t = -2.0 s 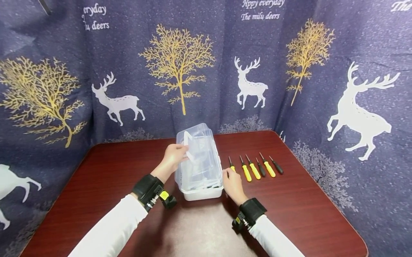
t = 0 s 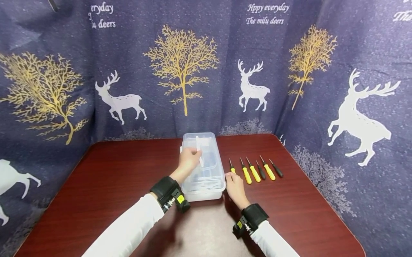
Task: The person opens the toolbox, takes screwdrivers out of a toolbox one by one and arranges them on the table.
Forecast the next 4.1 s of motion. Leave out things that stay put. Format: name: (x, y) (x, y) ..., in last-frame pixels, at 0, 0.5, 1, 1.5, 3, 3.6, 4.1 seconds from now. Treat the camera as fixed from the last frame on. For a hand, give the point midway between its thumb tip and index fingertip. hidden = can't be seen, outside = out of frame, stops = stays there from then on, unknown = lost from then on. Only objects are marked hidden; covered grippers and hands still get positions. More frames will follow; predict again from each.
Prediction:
left hand: (199, 156) (207, 152) (206, 158) (209, 161) (186, 166) stops
right hand: (225, 176) (224, 175) (224, 176) (224, 175) (223, 176) (221, 157) (217, 156)

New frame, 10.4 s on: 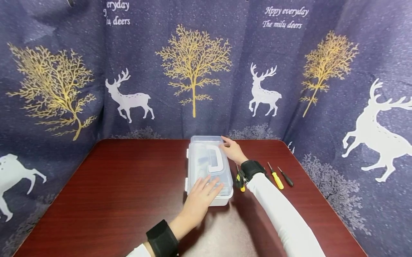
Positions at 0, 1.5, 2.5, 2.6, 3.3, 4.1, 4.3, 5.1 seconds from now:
clear plastic toolbox: (209, 171) (201, 174) (200, 175) (199, 175) (201, 173) (200, 172) (201, 170) (200, 156)
left hand: (212, 191) (204, 199) (181, 191) (179, 188) (171, 178) (164, 166) (165, 166) (168, 152)
right hand: (220, 141) (224, 150) (226, 158) (226, 159) (227, 168) (232, 165) (231, 163) (228, 150)

